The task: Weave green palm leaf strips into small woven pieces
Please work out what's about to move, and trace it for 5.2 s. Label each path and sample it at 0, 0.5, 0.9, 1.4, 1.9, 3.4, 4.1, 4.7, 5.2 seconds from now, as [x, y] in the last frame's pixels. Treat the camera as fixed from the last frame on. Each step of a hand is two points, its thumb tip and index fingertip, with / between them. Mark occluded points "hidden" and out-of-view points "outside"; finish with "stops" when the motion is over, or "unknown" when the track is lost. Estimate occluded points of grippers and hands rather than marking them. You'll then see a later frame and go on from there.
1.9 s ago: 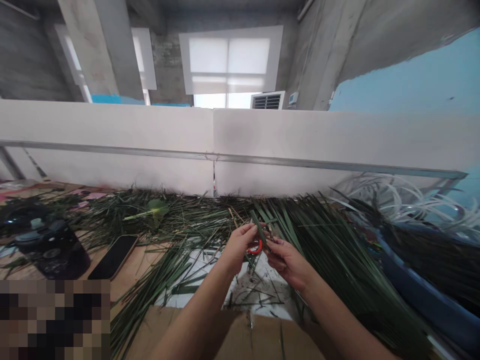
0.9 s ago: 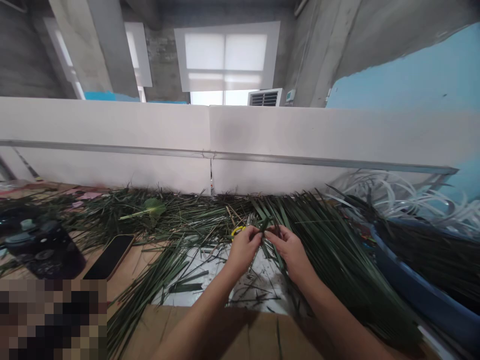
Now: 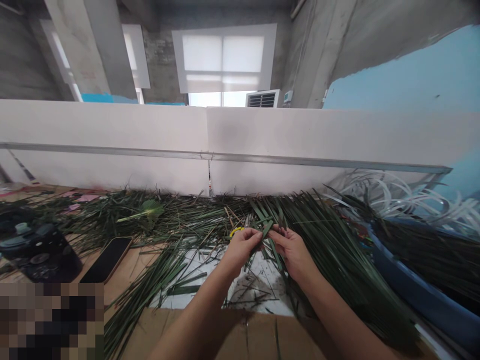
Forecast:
small woven green palm leaf piece: [266, 230] [267, 233] [265, 233] [265, 232] [262, 233] [259, 245] [253, 235] [260, 238] [261, 227]
left hand: [266, 232]/[262, 241] [267, 237]/[265, 242] [268, 235]/[263, 242] [267, 237]/[261, 242] [263, 232]/[257, 236] [265, 237]/[260, 240] [252, 226]/[244, 227] [258, 241]/[259, 241] [260, 232]/[254, 233]
right hand: [268, 229]/[269, 229] [267, 231]/[271, 233] [266, 233]/[269, 234] [268, 229]/[267, 228] [268, 227]/[263, 234] [261, 232]/[264, 240] [255, 242]/[257, 240] [262, 238]/[264, 237] [268, 225]/[262, 230]

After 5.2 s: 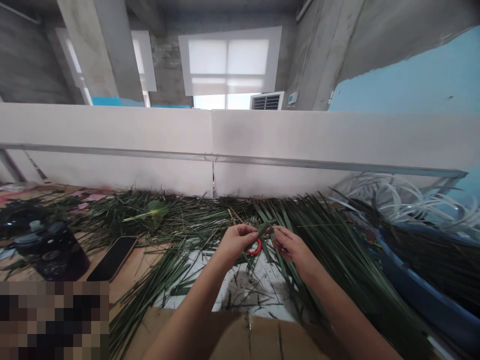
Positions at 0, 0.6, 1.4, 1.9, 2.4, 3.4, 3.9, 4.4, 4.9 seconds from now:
small woven green palm leaf piece: [265, 230] [265, 234] [268, 239] [270, 236] [271, 234] [257, 252] [249, 286] [239, 272] [245, 263]
left hand: [264, 234]/[258, 236] [264, 240]/[260, 240] [270, 251]/[268, 240] [274, 245]/[270, 241] [273, 238]/[270, 242] [252, 264]/[249, 257] [149, 275]/[156, 261] [226, 258]/[227, 256] [233, 275]/[237, 271]
right hand: [272, 228]/[266, 232] [269, 232]/[267, 240] [274, 232]/[278, 236] [271, 234]/[274, 233] [271, 235]/[273, 234] [264, 255]/[263, 255] [249, 291]/[244, 283] [249, 284]/[244, 276] [252, 268]/[251, 264]

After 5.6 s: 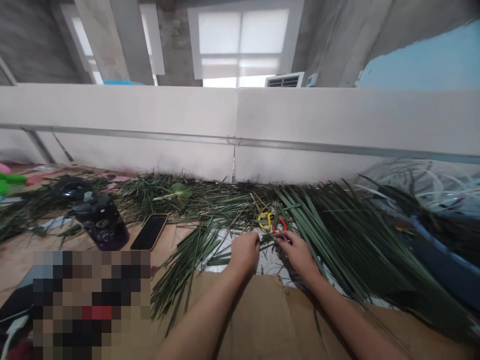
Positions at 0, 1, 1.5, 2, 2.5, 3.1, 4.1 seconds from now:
left hand: [257, 242]/[260, 244] [260, 237]/[260, 239] [268, 240]/[266, 241] [269, 239]/[267, 237] [272, 237]/[265, 241] [273, 245]/[266, 247] [273, 250]/[271, 253]
right hand: [278, 238]/[275, 237] [276, 244]/[274, 244] [273, 247]/[273, 247] [273, 244]/[273, 249] [273, 243]/[272, 246] [274, 243]/[275, 243] [276, 244]/[278, 246]

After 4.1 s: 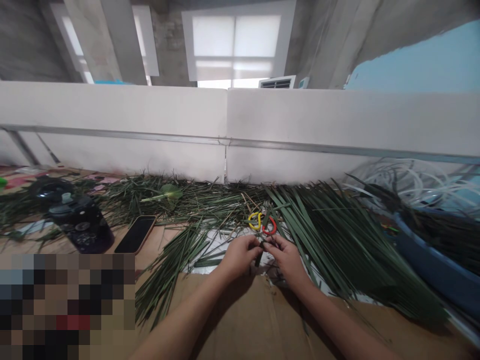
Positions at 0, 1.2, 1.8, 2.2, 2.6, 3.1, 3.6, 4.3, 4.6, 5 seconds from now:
left hand: [260, 251]/[259, 254] [258, 248]/[259, 254] [260, 246]/[261, 252] [260, 247]/[258, 249] [260, 242]/[255, 245] [262, 237]/[253, 242] [261, 238]/[253, 244] [261, 234]/[251, 240] [260, 236]/[252, 239] [262, 239]/[254, 241]

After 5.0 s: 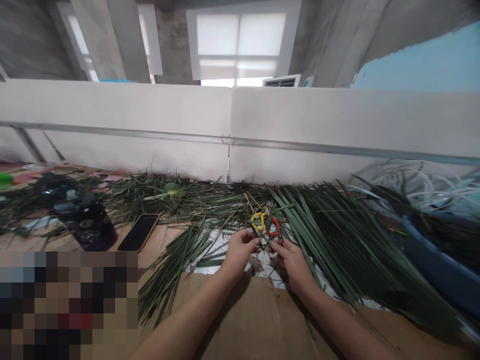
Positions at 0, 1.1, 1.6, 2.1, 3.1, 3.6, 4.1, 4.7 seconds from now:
left hand: [267, 240]/[258, 241] [263, 245]/[264, 248] [267, 245]/[264, 248] [268, 247]/[263, 250] [246, 236]/[250, 238] [244, 234]/[249, 232] [240, 240]/[239, 238] [253, 247]/[253, 250]
right hand: [269, 241]/[272, 247] [271, 242]/[272, 245] [269, 241]/[270, 242] [268, 242]/[269, 242] [279, 234]/[277, 233] [270, 244]/[265, 238] [272, 244]/[269, 241] unknown

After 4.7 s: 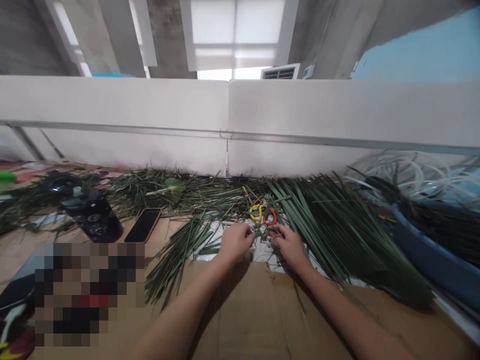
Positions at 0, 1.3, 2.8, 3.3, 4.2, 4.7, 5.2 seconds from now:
small woven green palm leaf piece: [261, 233] [271, 228] [298, 227] [292, 226] stops
left hand: [251, 236]/[250, 238] [268, 235]/[266, 235] [290, 210]/[286, 210] [289, 213]/[278, 208] [285, 209]/[279, 212] [288, 207]/[283, 208] [290, 204]/[283, 207]

